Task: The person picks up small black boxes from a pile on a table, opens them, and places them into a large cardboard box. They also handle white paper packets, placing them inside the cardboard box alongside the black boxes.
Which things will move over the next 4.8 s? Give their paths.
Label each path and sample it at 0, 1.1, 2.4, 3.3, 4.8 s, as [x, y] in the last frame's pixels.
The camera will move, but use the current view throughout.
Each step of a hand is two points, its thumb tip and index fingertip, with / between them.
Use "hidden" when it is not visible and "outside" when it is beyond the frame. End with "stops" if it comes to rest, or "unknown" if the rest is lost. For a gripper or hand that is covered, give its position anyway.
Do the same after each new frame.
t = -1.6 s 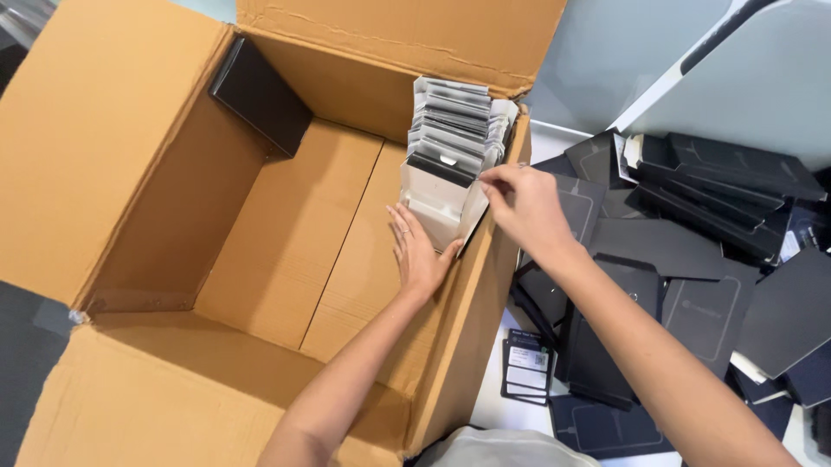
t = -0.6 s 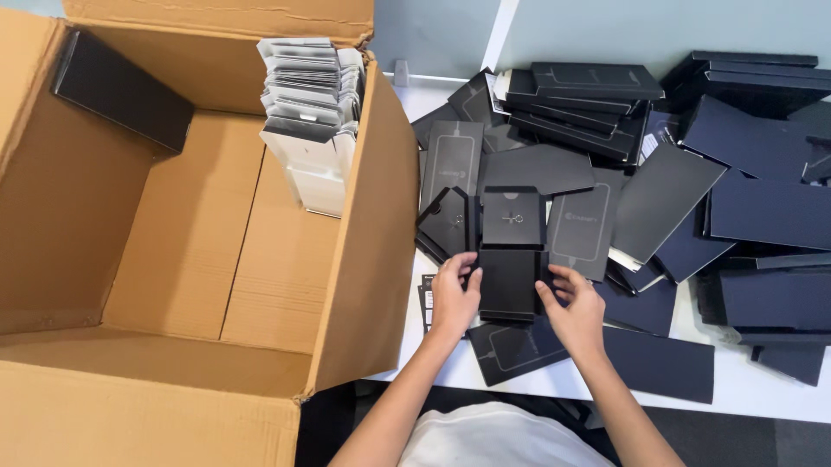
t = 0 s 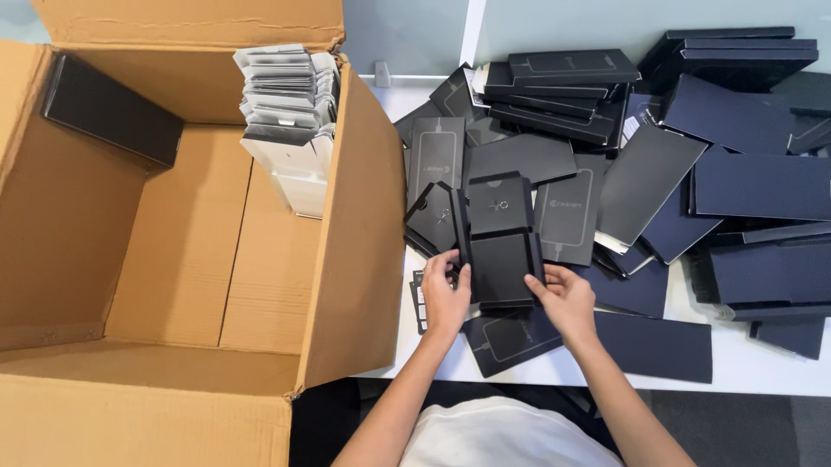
folded black-and-white cardboard insert: [500, 241] [517, 240] [410, 250] [137, 212] [264, 167]
left hand: [468, 268]/[458, 254] [480, 271]/[469, 264] [301, 242]/[390, 171] [188, 247]/[118, 152] [321, 196]/[250, 183]
right hand: [529, 277]/[540, 267] [545, 275]/[560, 268] [468, 266]/[478, 228] [274, 211]/[272, 163] [252, 137]/[249, 125]

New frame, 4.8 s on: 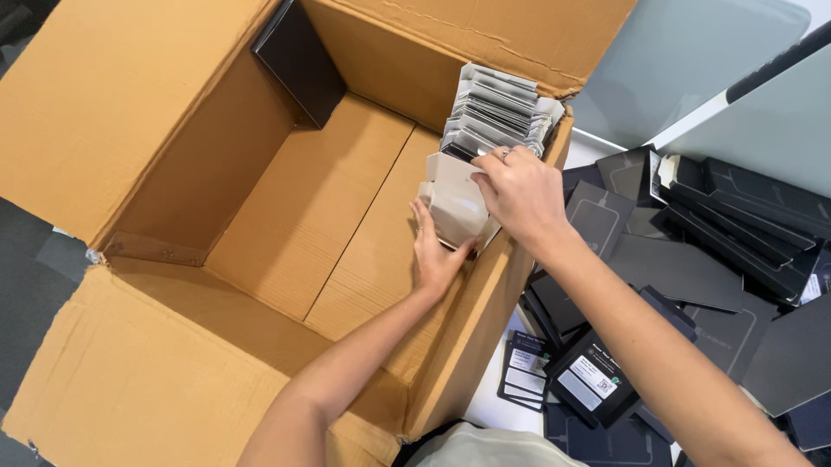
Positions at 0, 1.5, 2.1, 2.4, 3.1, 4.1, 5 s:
folded black-and-white cardboard insert: [457, 202] [464, 190] [466, 195] [467, 206] [468, 197] [478, 185] [469, 185]
left hand: [480, 239]/[414, 197] [476, 235]/[418, 195] [479, 235]/[418, 188] [487, 240]/[414, 186] [486, 221]/[461, 181] [489, 216]/[474, 179] [497, 220]/[460, 185]
right hand: [474, 178]/[478, 166] [502, 169]/[502, 156] [489, 183]/[515, 165] [500, 197]/[533, 162] [556, 226]/[559, 215] [520, 176]/[510, 159] [573, 278]/[580, 257]

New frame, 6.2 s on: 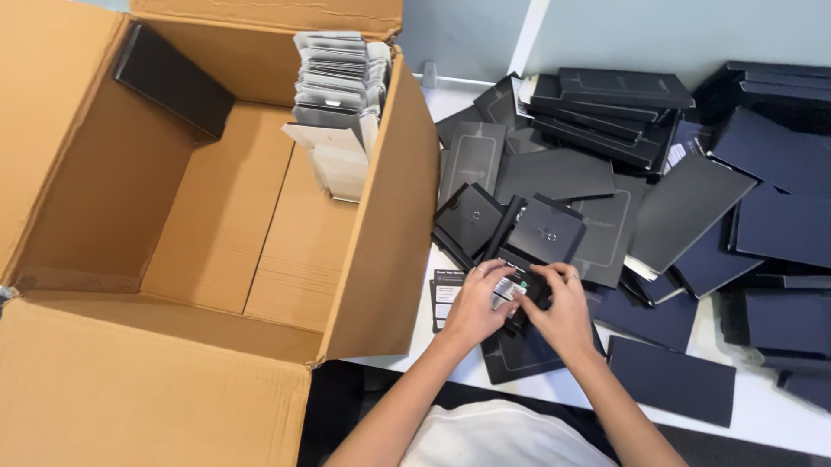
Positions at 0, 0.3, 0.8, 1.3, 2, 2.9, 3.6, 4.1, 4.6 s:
folded black-and-white cardboard insert: [531, 257] [531, 257] [531, 257] [531, 257] [551, 244] [550, 248] [507, 176] [685, 126] [339, 108]
small black card with white QR label: [508, 291] [516, 291] [512, 285] [458, 298] [450, 297] stops
left hand: [513, 302]/[511, 269] [504, 312]/[515, 260] [508, 281]/[501, 245] [442, 285]/[440, 268] [437, 299]/[432, 275] [512, 266]/[499, 264] [516, 277]/[509, 271] [427, 224]/[424, 197] [273, 162]/[211, 98]
right hand: [519, 297]/[534, 268] [516, 309]/[538, 274] [533, 284]/[543, 280] [492, 286]/[499, 269] [503, 303]/[505, 276] [565, 282]/[589, 262] [505, 245]/[526, 199] [695, 148]/[705, 135] [355, 127]/[362, 102]

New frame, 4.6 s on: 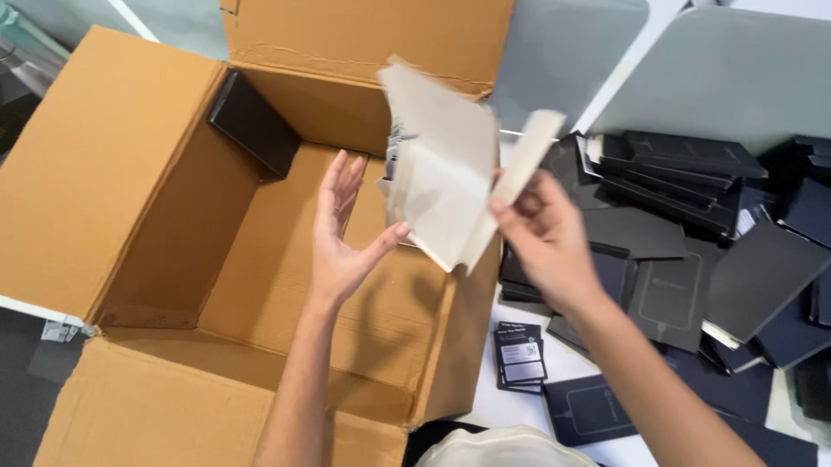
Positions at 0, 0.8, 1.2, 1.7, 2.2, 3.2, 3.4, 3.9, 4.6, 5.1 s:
folded black-and-white cardboard insert: [454, 175] [405, 230] [412, 212] [412, 202] [412, 202] [413, 205] [415, 213] stops
folded black-and-white cardboard insert: [591, 270] [591, 270] [591, 270] [591, 270] [591, 270] [591, 270] [591, 270] [567, 274] [568, 294] [593, 277]
left hand: [404, 230]/[348, 164] [376, 223]/[377, 218] [393, 206]/[382, 194] [446, 229]/[376, 192] [449, 221]/[382, 188] [425, 225]/[408, 203] [486, 248]/[469, 222] [517, 259]/[495, 242] [514, 268]/[502, 262] [527, 275]/[520, 248]
right hand: [496, 205]/[499, 179] [429, 217]/[426, 207] [445, 187]/[443, 187] [443, 186]/[441, 182] [446, 186]/[440, 178] [518, 254]/[518, 237] [581, 297]/[588, 279] [616, 311]/[633, 290] [622, 299]/[624, 283] [653, 302]/[637, 296]

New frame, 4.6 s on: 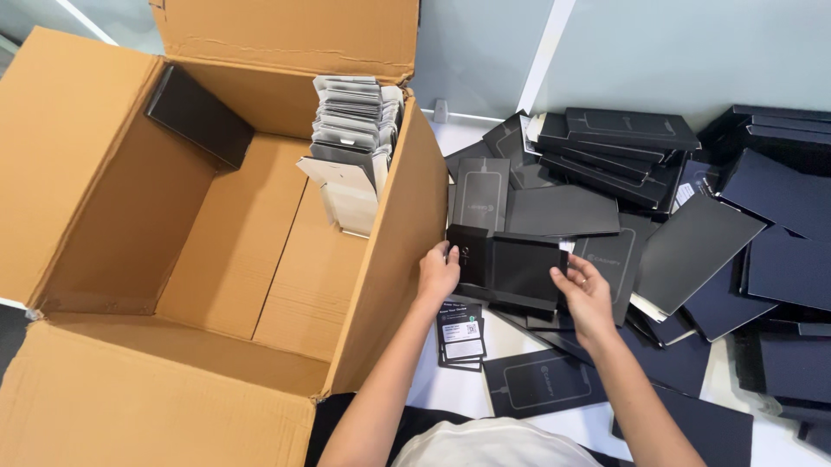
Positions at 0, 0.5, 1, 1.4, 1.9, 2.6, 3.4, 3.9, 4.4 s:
folded black-and-white cardboard insert: [506, 269] [520, 249] [497, 292] [481, 279] [475, 277] [303, 178] [325, 182] [336, 184] [336, 175]
left hand: [455, 245]/[447, 240] [440, 247]/[437, 222] [474, 279]/[471, 259] [463, 248]/[459, 240] [449, 247]/[447, 229] [273, 197]/[268, 180] [313, 192]/[311, 181] [320, 194]/[315, 184] [374, 209]/[303, 172]
right hand: [555, 271]/[562, 256] [575, 272]/[562, 267] [525, 297]/[511, 297] [555, 266]/[520, 269] [522, 275]/[526, 254] [329, 184]/[341, 162] [327, 172]/[333, 145] [348, 171]/[350, 147] [346, 161]/[358, 147]

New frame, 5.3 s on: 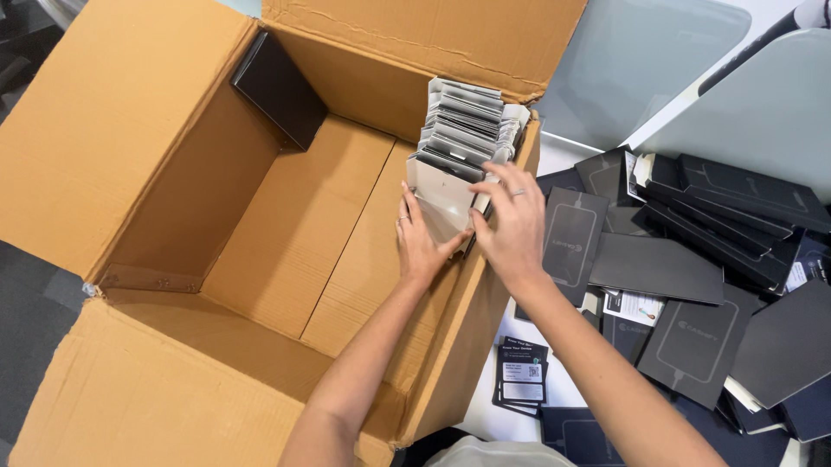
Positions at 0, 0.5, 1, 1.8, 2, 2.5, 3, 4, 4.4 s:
folded black-and-white cardboard insert: [443, 201] [443, 196] [445, 195] [443, 208] [447, 209] [457, 220] stops
flat black box with phone outline: [696, 336] [696, 336] [696, 336] [696, 336] [696, 336] [696, 336] [696, 336] [754, 359] [686, 383]
left hand: [471, 232]/[399, 185] [464, 240]/[395, 193] [464, 242]/[403, 190] [457, 249]/[380, 187] [455, 245]/[377, 189] [571, 298]/[557, 271] [651, 343]/[645, 340] [646, 339]/[641, 332] [637, 339]/[632, 330]
right hand: [474, 214]/[478, 186] [470, 228]/[473, 162] [465, 229]/[471, 168] [471, 224]/[481, 224] [470, 234]/[489, 234] [602, 338]/[592, 336] [708, 393]/[722, 384] outside [823, 439]/[809, 415]

